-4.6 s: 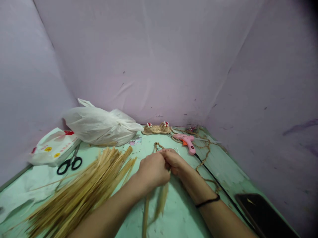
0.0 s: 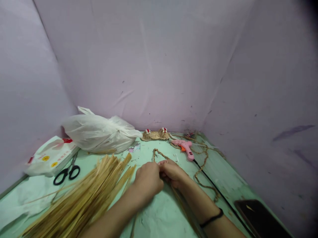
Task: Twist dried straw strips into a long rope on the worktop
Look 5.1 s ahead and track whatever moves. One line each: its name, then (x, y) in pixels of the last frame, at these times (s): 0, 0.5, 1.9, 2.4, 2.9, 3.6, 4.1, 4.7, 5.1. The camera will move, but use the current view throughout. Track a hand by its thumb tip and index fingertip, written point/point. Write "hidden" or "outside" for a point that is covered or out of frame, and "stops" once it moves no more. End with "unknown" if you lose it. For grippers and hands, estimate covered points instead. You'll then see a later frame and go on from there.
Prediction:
right hand: (156, 171)/(158, 170) (157, 176)/(156, 174) (157, 175)/(157, 176) (158, 176)/(158, 176) (161, 176)/(159, 177) (160, 163)/(157, 167) (157, 176)/(157, 177) (158, 178)/(157, 177) (161, 179)/(161, 181)

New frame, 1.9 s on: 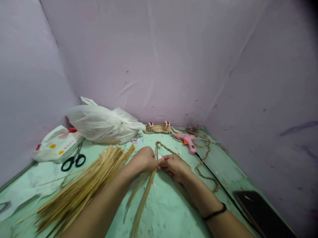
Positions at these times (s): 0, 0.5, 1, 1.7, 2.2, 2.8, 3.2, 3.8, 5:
left hand: (156, 167)/(154, 169) (156, 158)/(156, 163) (159, 166)/(157, 168) (156, 164)/(155, 164) (158, 170)/(156, 173) (159, 165)/(159, 168) (157, 169)/(156, 170) (158, 166)/(154, 167) (159, 170)/(159, 173)
right hand: (160, 165)/(160, 166) (162, 166)/(161, 165) (164, 166)/(162, 167) (163, 154)/(161, 158) (160, 166)/(160, 167) (161, 167)/(161, 167) (164, 169)/(163, 171) (164, 157)/(161, 162) (162, 171)/(160, 173)

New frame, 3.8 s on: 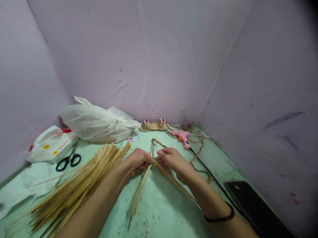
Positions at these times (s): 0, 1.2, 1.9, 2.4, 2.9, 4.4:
left hand: (153, 162)/(148, 163) (153, 166)/(154, 169) (153, 165)/(151, 167) (152, 166)/(150, 167) (154, 174)/(152, 173) (156, 169)/(155, 172)
right hand: (158, 153)/(156, 159) (156, 167)/(154, 169) (156, 170)/(155, 174) (156, 159)/(155, 161) (156, 168)/(157, 167) (161, 171)/(161, 175)

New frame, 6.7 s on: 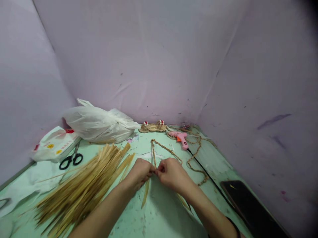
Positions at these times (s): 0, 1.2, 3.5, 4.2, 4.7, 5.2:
left hand: (154, 171)/(150, 171) (158, 183)/(157, 185) (154, 172)/(151, 177) (151, 176)/(149, 178) (150, 174)/(149, 177) (148, 177)/(147, 182)

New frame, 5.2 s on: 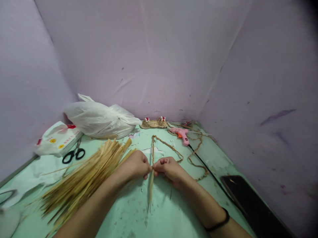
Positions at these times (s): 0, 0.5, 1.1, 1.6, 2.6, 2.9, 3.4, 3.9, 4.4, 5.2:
single dried straw strip: hidden hidden hidden hidden hidden (124, 182) (131, 183) (131, 184) (131, 186) (132, 197)
left hand: (150, 171)/(149, 176) (154, 165)/(151, 171) (153, 172)/(151, 173) (154, 170)/(155, 172) unknown

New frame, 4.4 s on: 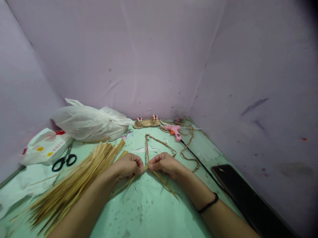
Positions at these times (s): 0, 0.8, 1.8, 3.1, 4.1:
single dried straw strip: (124, 186) (125, 197) (124, 203) (122, 195) (174, 194)
left hand: (142, 172)/(142, 169) (147, 170)/(144, 173) (145, 167)/(143, 170) (144, 171)/(141, 175) (145, 167)/(147, 165)

